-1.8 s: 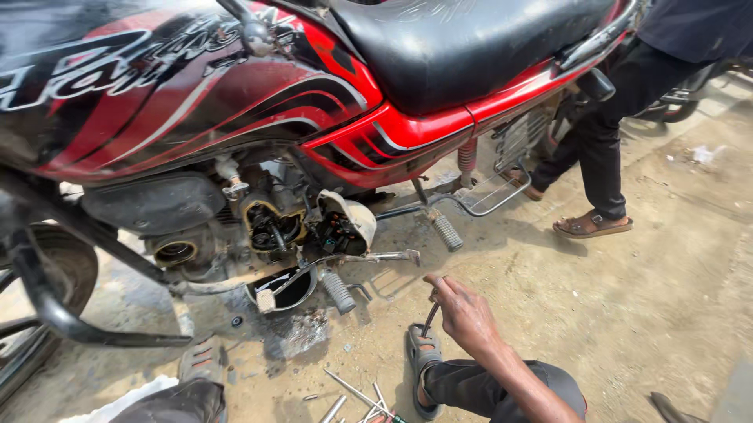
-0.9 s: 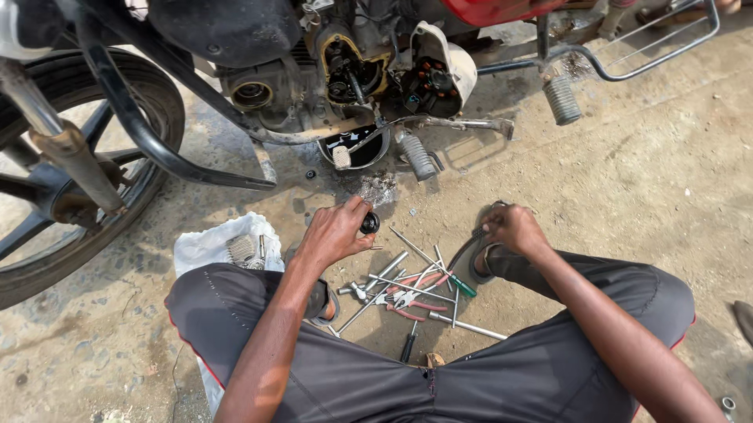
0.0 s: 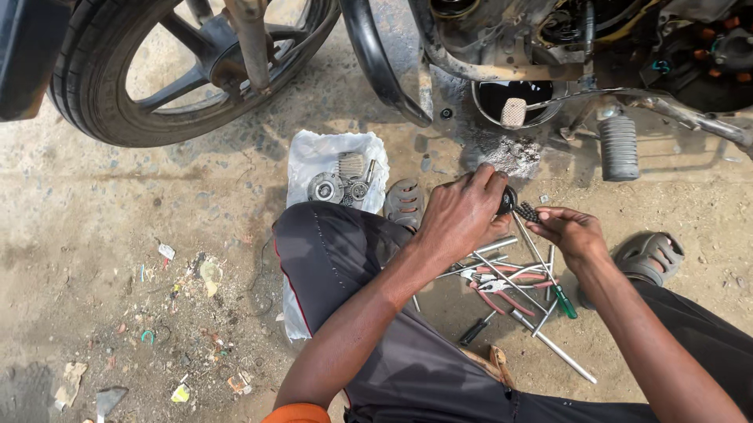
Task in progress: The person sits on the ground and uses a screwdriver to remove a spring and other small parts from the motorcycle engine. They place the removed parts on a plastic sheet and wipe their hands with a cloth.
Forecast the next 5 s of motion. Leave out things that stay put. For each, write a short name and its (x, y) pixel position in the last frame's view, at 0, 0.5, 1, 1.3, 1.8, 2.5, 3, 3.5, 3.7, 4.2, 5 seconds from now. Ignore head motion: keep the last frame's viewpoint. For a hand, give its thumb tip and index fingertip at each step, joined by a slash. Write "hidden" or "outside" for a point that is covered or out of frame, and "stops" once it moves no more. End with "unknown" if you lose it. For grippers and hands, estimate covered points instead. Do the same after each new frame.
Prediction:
dark coil spring with thin arm: (528, 214) (377, 172) (332, 161) stops
round black roller: (505, 201) (501, 202) (497, 203) (495, 203) (541, 243) (685, 172) hidden hidden hidden hidden hidden
dark grey cloth: hidden hidden hidden hidden hidden hidden hidden outside outside (522, 358) (657, 401)
left hand: (510, 223)/(497, 185) (413, 236)/(398, 208) (425, 222)/(420, 212) (488, 223)/(486, 188) (522, 246)/(551, 228) (531, 275)/(559, 201) unknown
right hand: (545, 214)/(540, 209) (382, 169)/(378, 167) (444, 202)/(438, 191) (580, 246)/(574, 247) (546, 253)/(547, 246) (674, 207)/(635, 226) (567, 319)/(558, 309) outside outside (536, 393)/(531, 365) (651, 371)/(640, 379)

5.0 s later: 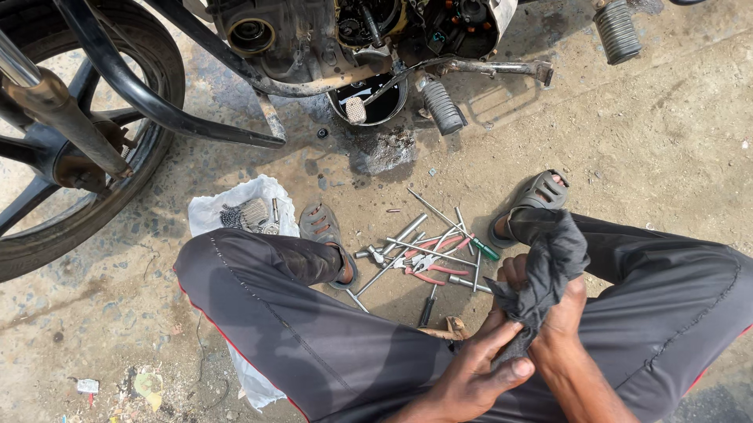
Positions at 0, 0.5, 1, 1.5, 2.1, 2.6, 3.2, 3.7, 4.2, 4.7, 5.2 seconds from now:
dark grey cloth: (541, 276) (370, 284) hidden hidden (407, 218) (439, 245) (451, 253) (463, 260) (459, 259) (425, 256) (424, 198)
tiny metal part: hidden hidden hidden hidden (642, 122) (527, 190) (490, 202) (474, 200) (469, 207) (457, 211) hidden
left hand: (522, 368)/(530, 317) (375, 287)/(369, 269) (363, 288)/(358, 282) (361, 287)/(353, 284) (398, 229)/(390, 224) (479, 230)/(477, 218) (482, 211)/(470, 194) (455, 201)/(460, 198) (459, 207)/(460, 201) (431, 208)/(429, 205) (448, 230)/(433, 203)
right hand: (533, 257)/(531, 268) (508, 208)/(509, 202) (489, 88)/(492, 80) (491, 92)/(491, 92) (646, 134)/(661, 117) (546, 196)/(527, 178) (504, 211)/(496, 184) (486, 224)/(484, 181) (480, 221)/(478, 199) (468, 220)/(465, 202) (454, 195)/(436, 190)

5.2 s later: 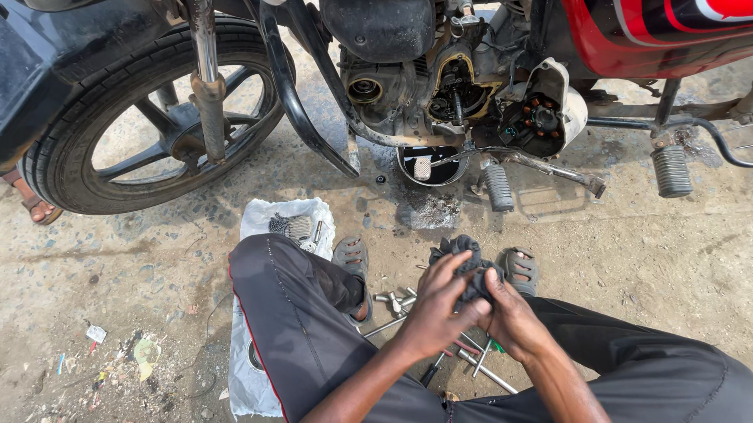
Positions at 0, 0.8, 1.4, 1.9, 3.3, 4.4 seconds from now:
dark grey cloth: (464, 268) (424, 261) stops
left hand: (480, 304)/(471, 274) (414, 253)/(417, 239) (405, 258)/(410, 248) stops
right hand: (492, 274)/(475, 265) (433, 145)/(453, 107) (432, 147)/(451, 103) (432, 148)/(453, 105) stops

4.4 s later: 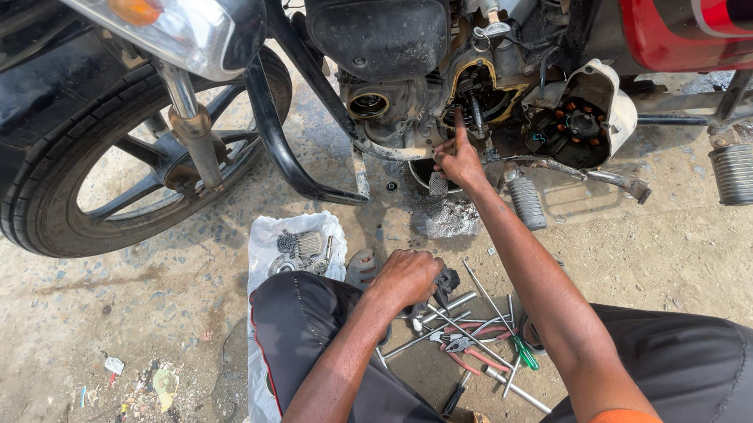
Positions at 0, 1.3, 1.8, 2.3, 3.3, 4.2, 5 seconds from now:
dark grey cloth: (444, 284) (453, 242) (454, 261) (514, 277) (431, 261) (578, 362) (450, 327)
steel T-handle socket wrench: (421, 337) (421, 337) (421, 337) (422, 352) (422, 375) (596, 360) (421, 312)
steel T-handle socket wrench: (468, 336) (468, 336) (468, 336) (468, 336) hidden outside (447, 325)
left hand: (428, 283)/(429, 273) (468, 258)/(456, 226) (432, 239)/(451, 231) (494, 319)/(493, 267) (426, 274)/(421, 249) (620, 409)/(614, 389) (480, 338)/(462, 333)
right hand: (441, 155)/(464, 108) (466, 240)/(448, 253) (469, 280)/(473, 246) (551, 246)/(513, 244) (441, 366)/(468, 384) (633, 284)/(627, 261) outside/(458, 411)

